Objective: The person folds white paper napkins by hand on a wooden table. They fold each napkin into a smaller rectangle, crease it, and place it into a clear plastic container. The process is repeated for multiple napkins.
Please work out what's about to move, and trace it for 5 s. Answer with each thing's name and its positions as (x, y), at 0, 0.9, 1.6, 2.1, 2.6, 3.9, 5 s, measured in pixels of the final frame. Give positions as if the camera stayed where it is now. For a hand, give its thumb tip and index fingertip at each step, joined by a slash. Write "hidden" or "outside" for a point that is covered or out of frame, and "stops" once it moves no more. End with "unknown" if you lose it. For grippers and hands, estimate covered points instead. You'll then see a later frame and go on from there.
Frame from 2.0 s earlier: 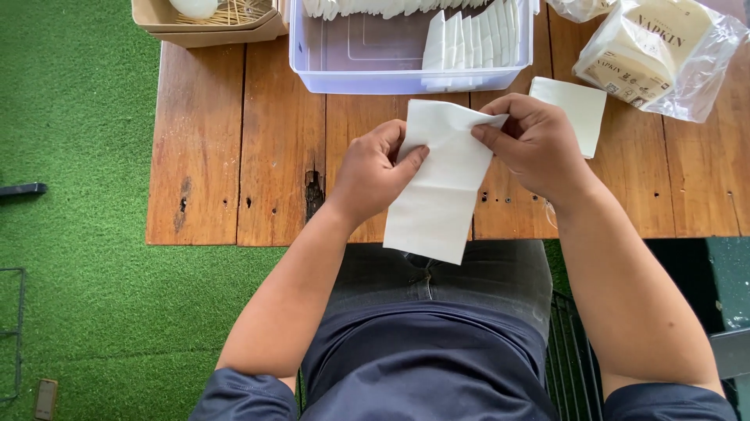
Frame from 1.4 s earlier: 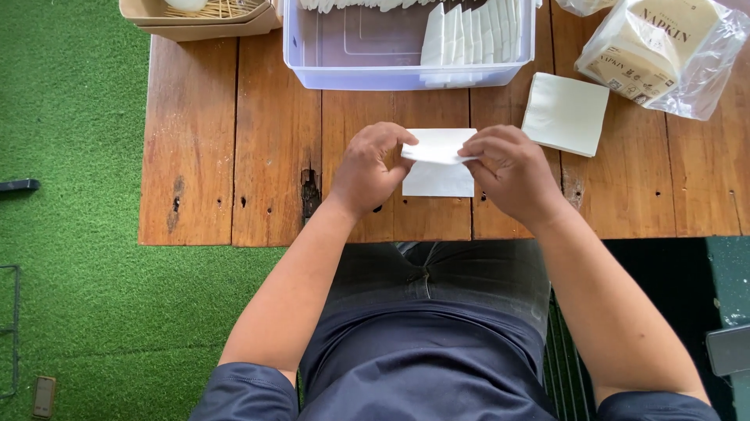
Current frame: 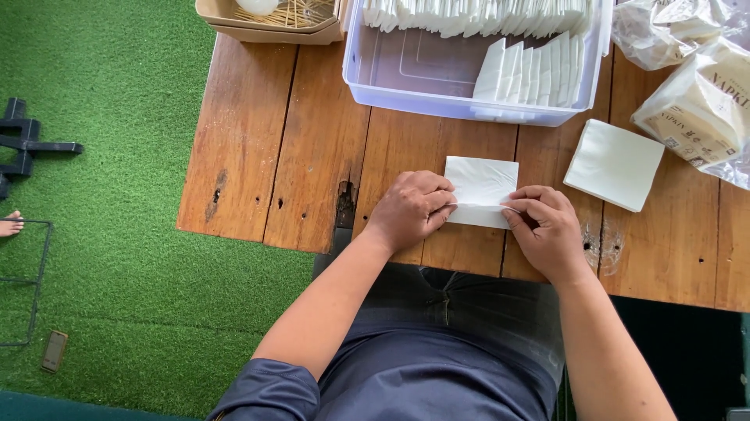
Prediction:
left hand: (453, 209)/(451, 204) (453, 204)/(443, 203) (452, 199)/(436, 202) (453, 198)/(437, 202) (454, 197)/(438, 200) (473, 265)/(463, 202) (475, 267)/(464, 201)
right hand: (507, 209)/(505, 206) (514, 203)/(515, 204) (507, 194)/(520, 201) (513, 197)/(520, 206) (511, 199)/(520, 206) (509, 198)/(521, 196) (503, 198)/(513, 205)

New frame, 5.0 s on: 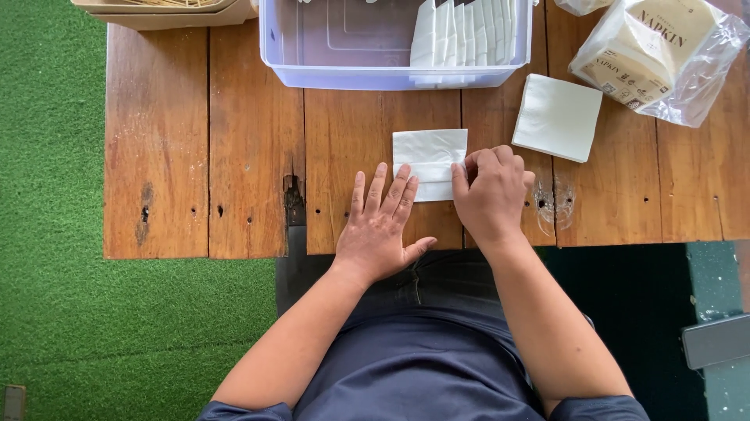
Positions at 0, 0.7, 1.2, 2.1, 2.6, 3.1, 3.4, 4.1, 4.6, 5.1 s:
white paper napkin: (430, 165) (443, 134) (423, 165) (423, 159) stops
left hand: (436, 244)/(415, 178) (433, 235)/(402, 171) (407, 214)/(410, 172) (402, 187)/(398, 186) (405, 182)/(386, 183) (402, 167)/(386, 179) (402, 168)/(383, 182) (394, 170)/(378, 173) (442, 236)/(433, 174) (423, 200)/(422, 167)
right hand: (455, 168)/(466, 173) (457, 145)/(468, 137) (426, 193)/(424, 192) (444, 184)/(444, 182) (443, 170)/(448, 171) (441, 165)/(448, 168) (445, 162)/(452, 161) (442, 164)/(459, 159) (442, 161)/(459, 142) (437, 184)/(441, 159)

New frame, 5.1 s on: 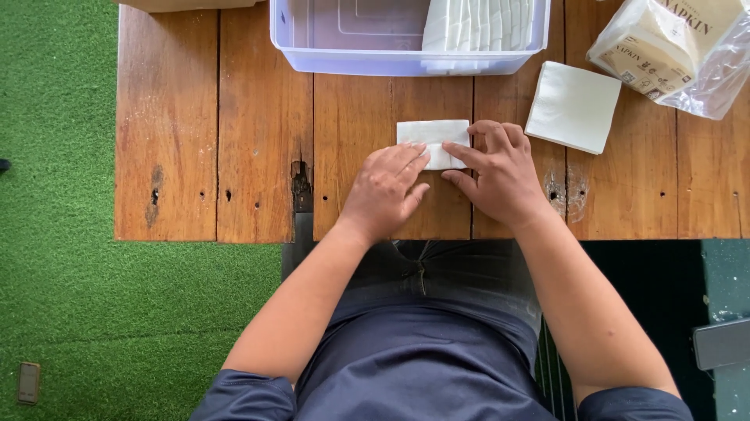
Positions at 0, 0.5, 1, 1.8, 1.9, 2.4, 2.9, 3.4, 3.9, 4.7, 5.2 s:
white paper napkin: (434, 145) (432, 141) (433, 134) (432, 129) (433, 129) (429, 130) (430, 132) (421, 116) (431, 178) (438, 225) (437, 222)
left hand: (430, 188)/(430, 155) (419, 171)/(424, 147) (406, 144)/(403, 122) (406, 133)/(398, 115) (406, 132)/(398, 115) (430, 146)/(430, 106) (427, 182)/(397, 124) (411, 168)/(390, 124) (433, 185)/(426, 178) (427, 225)/(428, 229) (429, 232)/(431, 221)
right hand: (445, 173)/(450, 148) (449, 160)/(448, 149) (453, 137)/(460, 137) (458, 124)/(478, 113) (437, 138)/(467, 98) (414, 182)/(434, 117) (431, 157)/(436, 116) (430, 134)/(427, 133) (440, 186)/(454, 158) (444, 227)/(443, 204) (440, 235)/(443, 216)

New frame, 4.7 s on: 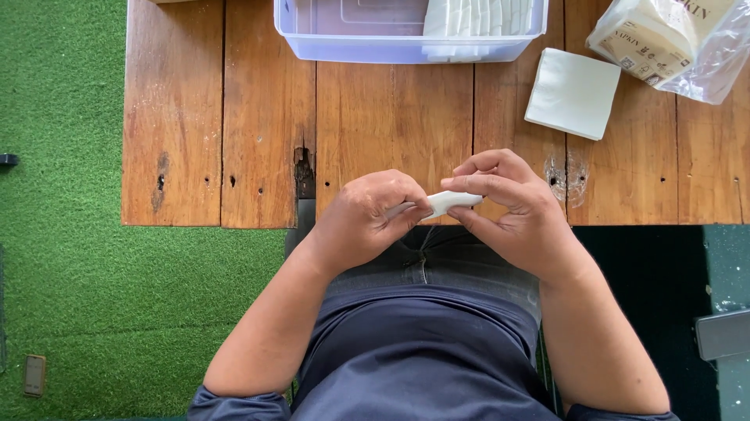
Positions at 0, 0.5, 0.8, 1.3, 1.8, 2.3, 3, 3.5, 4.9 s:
white paper napkin: (438, 205) (438, 202) (442, 204) (455, 211) (450, 195) (449, 193) (447, 194) (446, 187) (451, 186)
left hand: (427, 205)/(429, 209) (429, 211)/(431, 200) (436, 214)/(439, 207) (422, 226)/(432, 201) (427, 207)/(421, 211) (434, 209)/(425, 206) (434, 202)/(428, 195) (438, 195)/(438, 188) (430, 201)/(418, 199)
right hand: (445, 207)/(443, 183) (440, 215)/(443, 196) (444, 216)/(450, 207) (457, 233)/(462, 225) (454, 208)/(478, 197) (443, 204)/(487, 162) (452, 197)/(479, 167) (449, 188)/(471, 159) (445, 208)/(453, 200)

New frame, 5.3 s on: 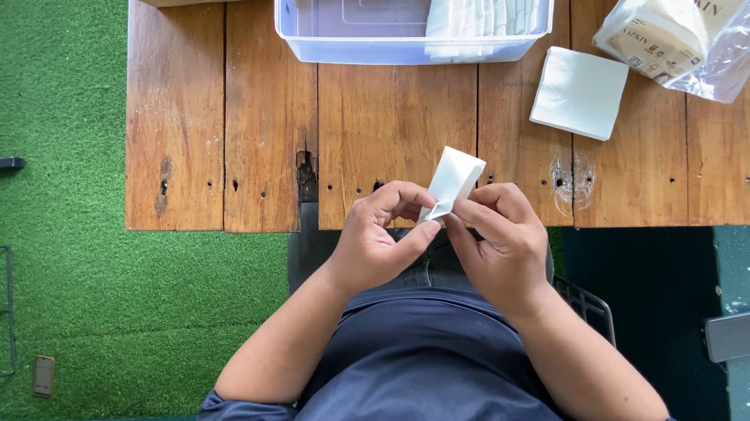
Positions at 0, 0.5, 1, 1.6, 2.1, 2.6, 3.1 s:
white paper napkin: (451, 185) (444, 191) (424, 194) (423, 201) (420, 207) (408, 208) (390, 214)
left hand: (440, 224)/(435, 206) (435, 212)/(422, 191) (434, 210)/(427, 189) (435, 210)/(428, 202) (439, 211)/(426, 209) (430, 220)/(421, 207) (415, 217)/(404, 203)
right hand: (450, 210)/(450, 208) (447, 221)/(443, 221) (450, 218)/(450, 215) (450, 217)/(459, 213) (445, 222)/(452, 216) (438, 228)/(441, 220) (423, 228)/(423, 220)

